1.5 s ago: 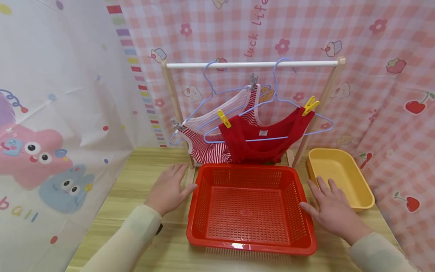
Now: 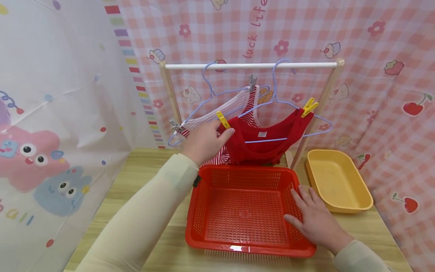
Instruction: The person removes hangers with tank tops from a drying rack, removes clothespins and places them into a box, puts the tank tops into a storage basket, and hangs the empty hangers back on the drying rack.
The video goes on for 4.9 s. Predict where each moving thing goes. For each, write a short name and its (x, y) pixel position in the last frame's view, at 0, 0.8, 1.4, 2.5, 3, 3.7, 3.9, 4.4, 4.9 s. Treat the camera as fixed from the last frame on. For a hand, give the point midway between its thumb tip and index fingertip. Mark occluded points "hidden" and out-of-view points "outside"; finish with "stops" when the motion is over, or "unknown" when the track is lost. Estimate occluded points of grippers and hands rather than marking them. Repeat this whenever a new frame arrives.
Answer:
red tank top: (264, 147) (264, 146) (264, 146) (259, 141) (251, 150) (240, 165) (239, 168) (236, 176) (234, 179)
blue wire hanger: (275, 105) (275, 105) (275, 104) (267, 92) (254, 107) (234, 136) (231, 144) (225, 158) (225, 167)
yellow clothespin: (310, 107) (311, 107) (310, 106) (308, 91) (301, 104) (278, 133) (275, 141) (267, 155) (264, 164)
yellow clothespin: (224, 120) (224, 120) (223, 118) (212, 116) (199, 129) (182, 156) (181, 162) (178, 178) (178, 185)
left hand: (227, 134) (227, 132) (226, 130) (217, 125) (206, 137) (193, 162) (191, 169) (188, 184) (188, 191)

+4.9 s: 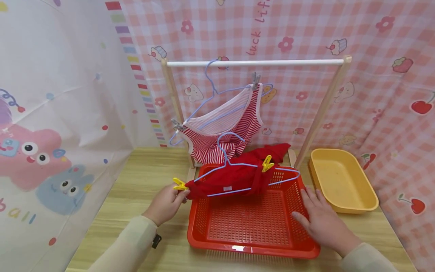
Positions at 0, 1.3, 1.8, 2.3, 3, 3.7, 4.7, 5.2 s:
blue wire hanger: (228, 166) (231, 179) (233, 183) stops
yellow clothespin: (267, 163) (269, 180) (271, 187) stops
yellow clothespin: (180, 184) (183, 191) stops
right hand: (291, 199) (299, 170) (282, 153) (268, 152) (260, 156) (256, 160) (256, 151) (261, 157)

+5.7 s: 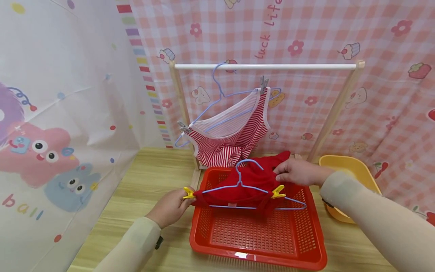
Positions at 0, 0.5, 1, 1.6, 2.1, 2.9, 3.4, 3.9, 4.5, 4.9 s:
red tank top: (245, 189) (245, 191) (245, 190) (245, 190) (245, 191) (245, 191) (244, 191) (244, 197) (245, 208) (244, 208)
right hand: (271, 178) (269, 174) (261, 167) (260, 171) (262, 169) (265, 162) (271, 161) (273, 170) (274, 187) (272, 177)

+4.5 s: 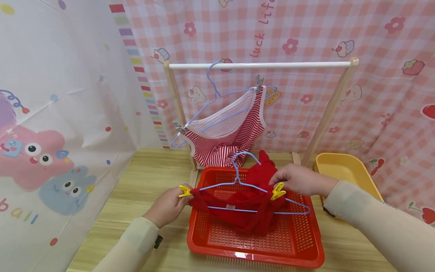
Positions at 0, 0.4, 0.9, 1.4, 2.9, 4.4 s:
right hand: (271, 185) (269, 176) (265, 166) (262, 168) (263, 170) (265, 162)

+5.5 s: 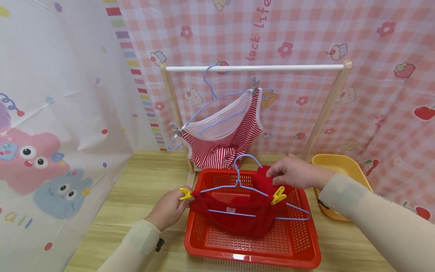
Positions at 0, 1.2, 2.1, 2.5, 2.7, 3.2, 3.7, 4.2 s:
blue wire hanger: (239, 186) (239, 186) (241, 185) (242, 181) (242, 180) (244, 178) (248, 177) (250, 176)
yellow clothespin: (279, 196) (279, 194) (280, 194) (281, 191) (280, 189) (282, 186) (285, 186) (287, 183)
yellow clothespin: (186, 194) (188, 196) (191, 195) (191, 194) (193, 193) (194, 192) (198, 191) (200, 191)
left hand: (195, 195) (196, 196) (198, 195) (199, 194) (199, 194) (200, 193) (203, 191) (205, 192)
right hand: (266, 180) (269, 177) (275, 182) (280, 177) (285, 178) (285, 171) (279, 184) (280, 186)

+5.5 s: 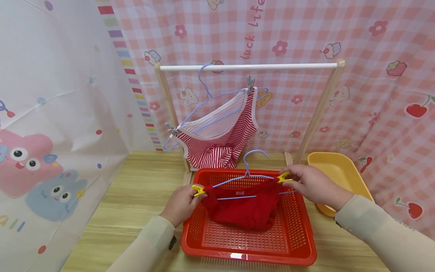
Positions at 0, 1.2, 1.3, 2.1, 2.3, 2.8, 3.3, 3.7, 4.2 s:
yellow clothespin: (284, 178) (286, 180) (286, 180) (288, 181) (289, 180) (291, 178) (302, 169) (316, 166) (331, 176)
right hand: (277, 179) (280, 180) (280, 180) (282, 180) (284, 180) (286, 177) (296, 171) (308, 166) (320, 176)

